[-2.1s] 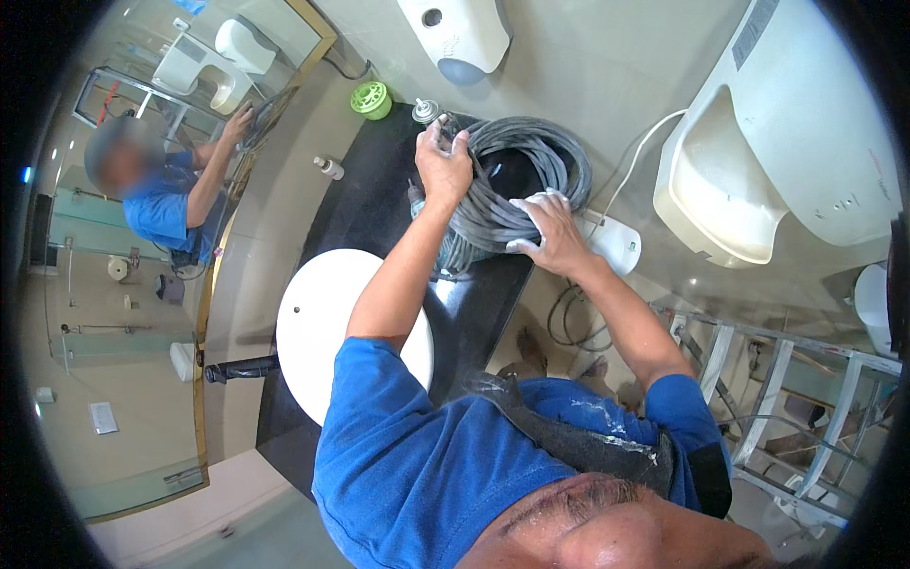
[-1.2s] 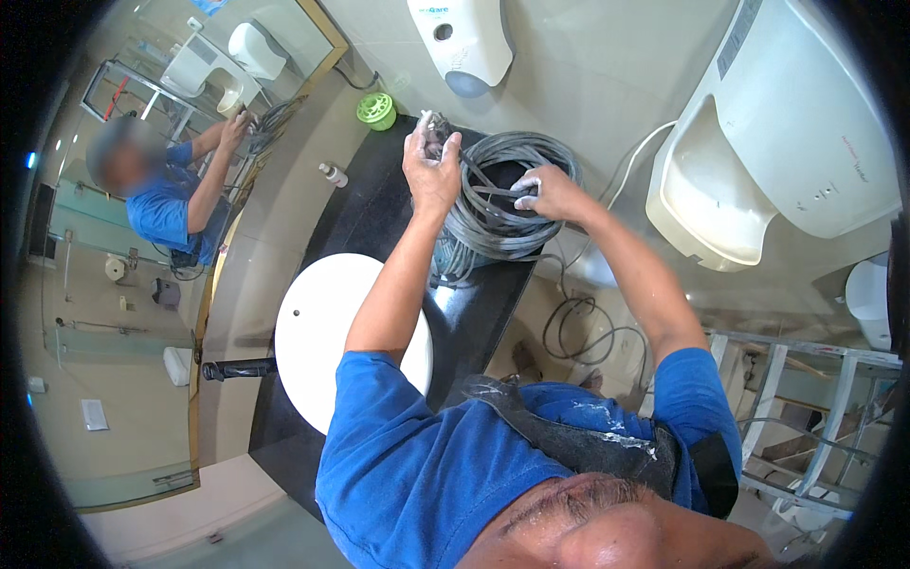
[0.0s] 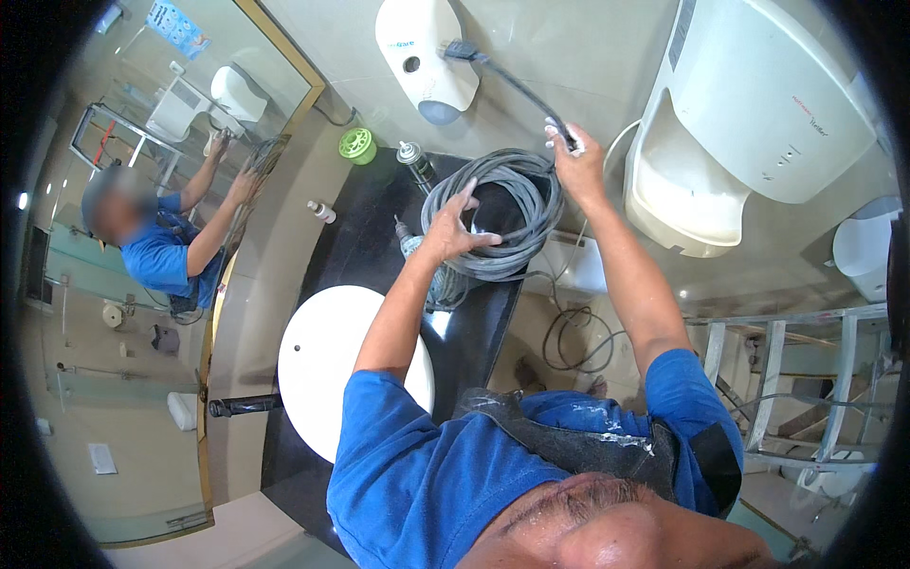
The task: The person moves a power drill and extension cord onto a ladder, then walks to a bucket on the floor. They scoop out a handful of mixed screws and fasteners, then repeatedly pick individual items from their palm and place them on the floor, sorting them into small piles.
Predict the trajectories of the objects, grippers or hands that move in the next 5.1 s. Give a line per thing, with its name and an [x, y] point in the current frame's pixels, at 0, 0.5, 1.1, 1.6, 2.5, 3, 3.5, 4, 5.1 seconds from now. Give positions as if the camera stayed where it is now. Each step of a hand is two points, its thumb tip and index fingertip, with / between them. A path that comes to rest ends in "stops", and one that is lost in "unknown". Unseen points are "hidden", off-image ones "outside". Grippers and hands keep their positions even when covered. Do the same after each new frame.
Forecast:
coiled gray extension cord: [493, 215] [473, 233] [468, 220] [455, 224] [458, 213] [459, 212] [471, 208] stops
teal power drill: [437, 277] [437, 277] [437, 277] [437, 277] [437, 277] [437, 277] [410, 244] [429, 259] [415, 290]
left hand: [493, 238]/[477, 184] [518, 154]/[504, 121] [512, 267]/[515, 221] [498, 259]/[517, 221] [503, 253]/[514, 227] [502, 255]/[512, 219] [446, 217]/[405, 202] [434, 240]/[405, 261] [400, 286]/[413, 272]
right hand: [552, 132]/[551, 126] [509, 174]/[505, 147] outside unknown

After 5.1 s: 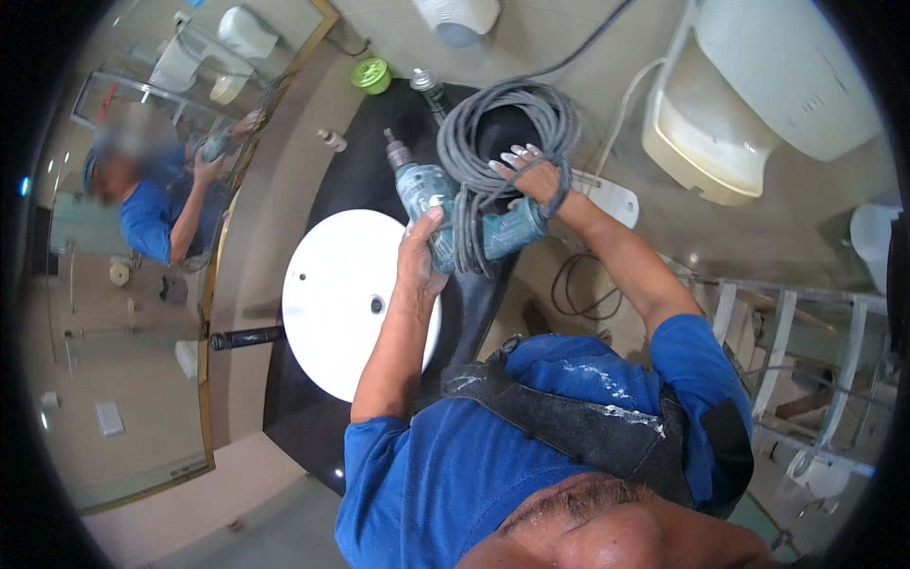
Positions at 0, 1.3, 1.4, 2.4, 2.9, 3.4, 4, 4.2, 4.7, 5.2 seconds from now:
coiled gray extension cord: [509, 139] [412, 86] [412, 86] [412, 86] [412, 86] [412, 86] [412, 86] [412, 86] [412, 86] hidden
teal power drill: [446, 218] [766, 241] [760, 245] [803, 154] hidden hidden hidden hidden hidden hidden
left hand: [435, 212]/[446, 200] [792, 344]/[839, 232] [785, 358]/[835, 247] [842, 227]/[855, 135] unknown
right hand: [513, 197]/[494, 161] outside outside outside outside/[789, 556] unknown

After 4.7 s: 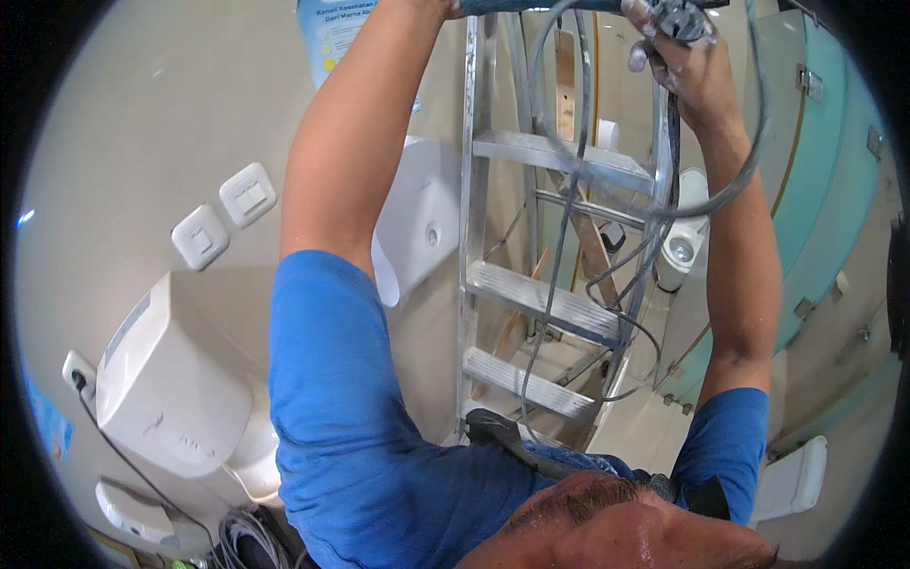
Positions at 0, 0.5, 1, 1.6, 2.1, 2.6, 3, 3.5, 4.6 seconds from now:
beige power strip: [566, 85] [566, 85] [566, 85] [566, 85] [566, 85] [566, 85] [566, 85] [575, 106] [575, 96]
left hand: outside outside outside outside outside outside [534, 25]/[507, 5] [591, 105]/[577, 111] [575, 79]/[587, 92]
right hand: [642, 7]/outside outside outside outside outside [666, 56]/[670, 65] [658, 108]/[645, 106] [623, 101]/[628, 97] [584, 100]/[587, 96]

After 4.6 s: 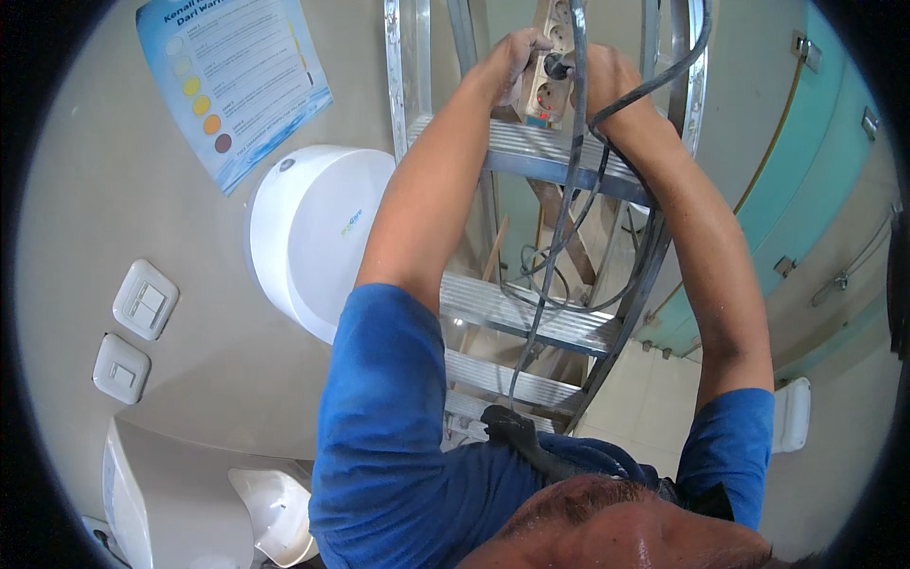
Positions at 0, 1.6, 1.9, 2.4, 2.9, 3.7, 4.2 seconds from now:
left hand: [546, 39]/[560, 53] [284, 57]/[288, 32] [700, 389]/[704, 364] [649, 483]/[646, 472] [751, 457]/[746, 452] outside outside
right hand: [568, 74]/[572, 68] [718, 417]/[720, 412] [642, 552]/[643, 556] [632, 563]/[626, 564] outside outside outside

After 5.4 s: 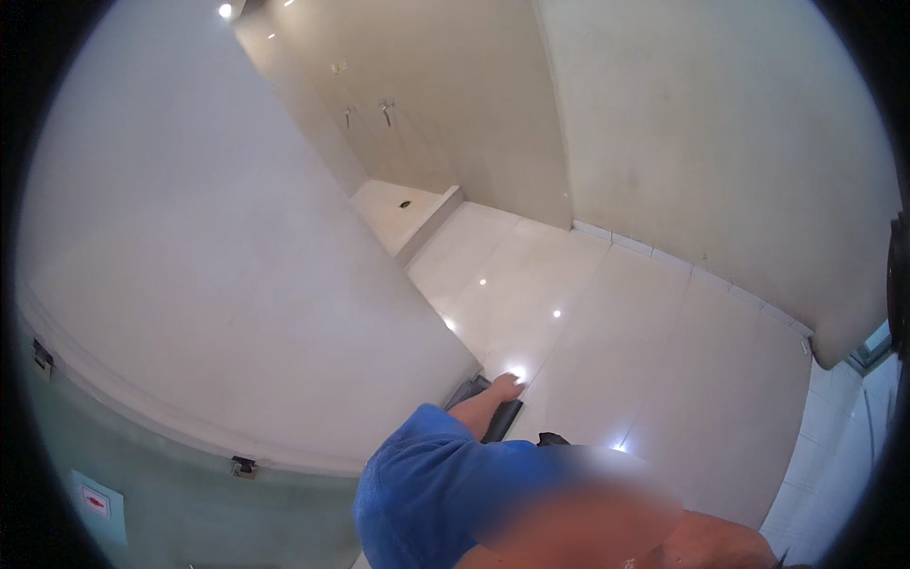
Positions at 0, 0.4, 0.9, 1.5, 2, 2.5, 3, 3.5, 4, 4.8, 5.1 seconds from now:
left hand: [527, 387]/[518, 378] [656, 350]/[649, 339] [698, 368]/[688, 358] [855, 349]/[851, 347] unknown
right hand: [649, 508]/[653, 507] [690, 485]/[693, 485] [786, 463]/[782, 469] [771, 508]/[767, 511] unknown

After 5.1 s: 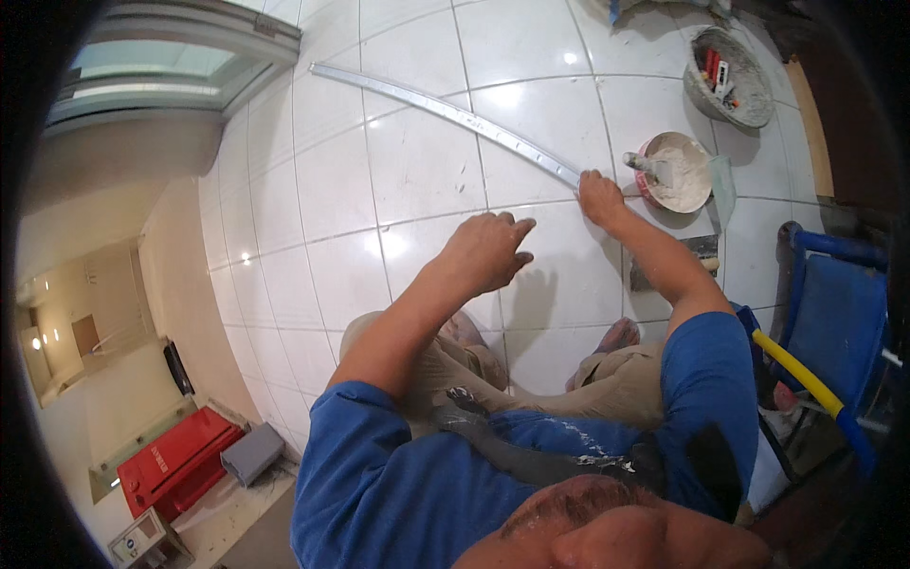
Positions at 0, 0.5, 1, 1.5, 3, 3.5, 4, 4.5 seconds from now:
long metal strip: [505, 138] [596, 125] [611, 156] stops
gray bucket of fasteners: [729, 80] [729, 80] [729, 84] [721, 81] [539, 216] stops
red-handled pliers: [712, 64] [712, 64] [712, 64] [712, 64] [712, 64] [712, 64] [568, 229] [606, 220]
left hand: [529, 259]/[530, 226] [560, 294]/[567, 252] [506, 296]/[505, 248] [469, 292]/[457, 252] [440, 261]/[426, 228] [441, 257]/[430, 224] stops
right hand: [580, 193]/[589, 180] [621, 196]/[621, 179] [726, 99]/[713, 101] [725, 95]/[716, 89] [525, 230]/[517, 224] [561, 233]/[552, 229] [533, 257]/[542, 237] [572, 232]/[564, 232]

